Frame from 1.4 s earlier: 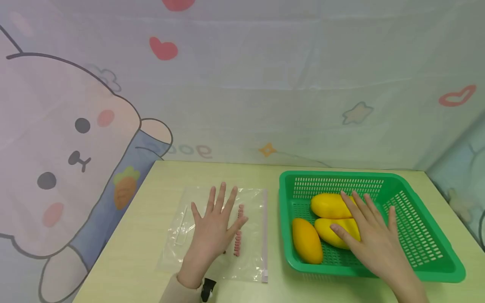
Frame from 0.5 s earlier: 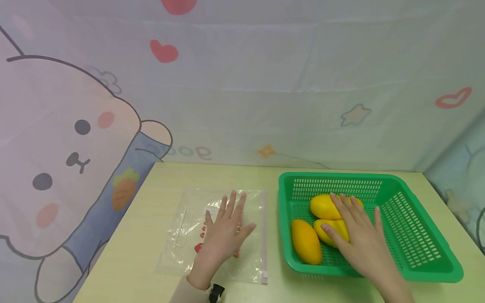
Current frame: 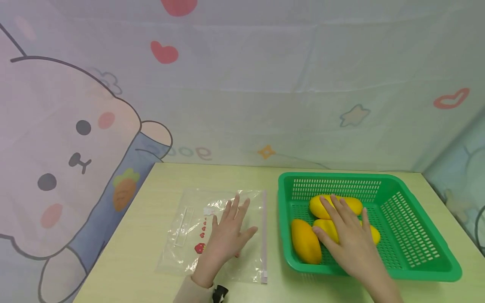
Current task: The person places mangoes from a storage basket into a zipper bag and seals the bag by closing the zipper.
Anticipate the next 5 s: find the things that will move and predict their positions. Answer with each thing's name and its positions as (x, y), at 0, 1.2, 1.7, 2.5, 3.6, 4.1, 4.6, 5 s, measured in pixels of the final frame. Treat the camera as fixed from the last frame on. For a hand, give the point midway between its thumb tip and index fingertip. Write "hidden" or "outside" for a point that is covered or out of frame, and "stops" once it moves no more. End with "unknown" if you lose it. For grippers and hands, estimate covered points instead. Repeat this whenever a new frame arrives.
left hand: (250, 208) (264, 217) (265, 221) (268, 223) (265, 222) (262, 217) stops
right hand: (309, 208) (293, 211) (285, 214) (279, 214) (273, 215) (272, 215) (269, 215) (268, 213)

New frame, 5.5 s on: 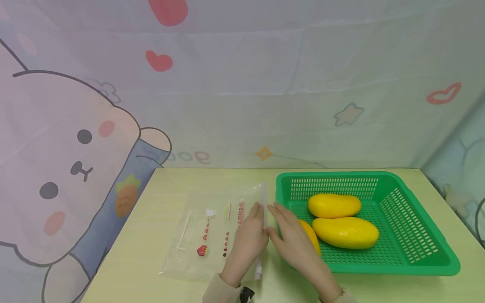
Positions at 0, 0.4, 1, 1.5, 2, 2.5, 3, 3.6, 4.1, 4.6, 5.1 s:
clear zipper bag with red print: (218, 233) (219, 232) (222, 230) (223, 229) (226, 228) (230, 227) (234, 225) (240, 222) (246, 218) (250, 216) (252, 218)
left hand: (261, 212) (259, 211) (260, 209) (259, 208) (260, 205) (257, 201) (256, 198) (257, 191) (253, 185) (240, 180) (237, 184)
right hand: (265, 213) (265, 212) (264, 212) (263, 212) (264, 209) (267, 207) (270, 205) (274, 202) (280, 198) (285, 198) (293, 198)

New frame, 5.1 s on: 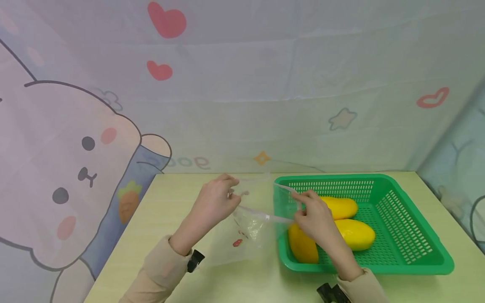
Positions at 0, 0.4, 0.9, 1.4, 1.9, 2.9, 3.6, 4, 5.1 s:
left hand: (236, 188) (244, 188) (248, 188) (248, 186) (245, 183) (248, 178) stops
right hand: (290, 200) (286, 201) (281, 200) (280, 193) (286, 210) (287, 220) (289, 228) (288, 233) (285, 227)

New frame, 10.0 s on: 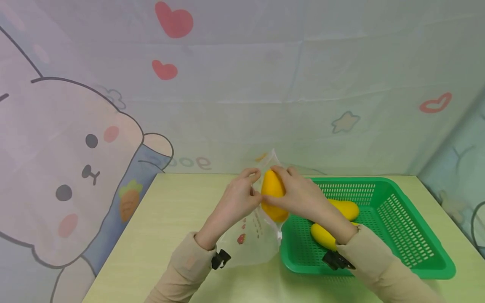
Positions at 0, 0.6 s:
small orange-yellow mango: (275, 197) (232, 231)
right hand: (264, 179) (277, 177)

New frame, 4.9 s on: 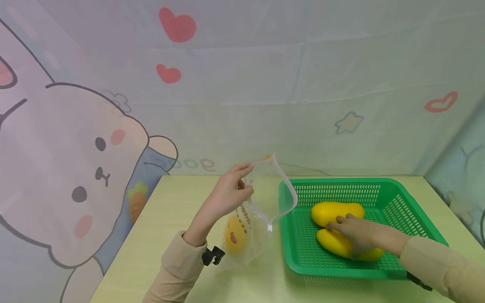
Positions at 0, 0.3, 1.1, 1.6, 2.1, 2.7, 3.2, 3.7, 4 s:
large yellow mango: (349, 243) (351, 246) (355, 249) (354, 248) (351, 244) (343, 239) (336, 235) (335, 227) (334, 220)
right hand: (332, 238) (332, 240) (334, 239) (335, 237) (334, 236) (329, 230) (324, 225) (322, 217) (325, 206)

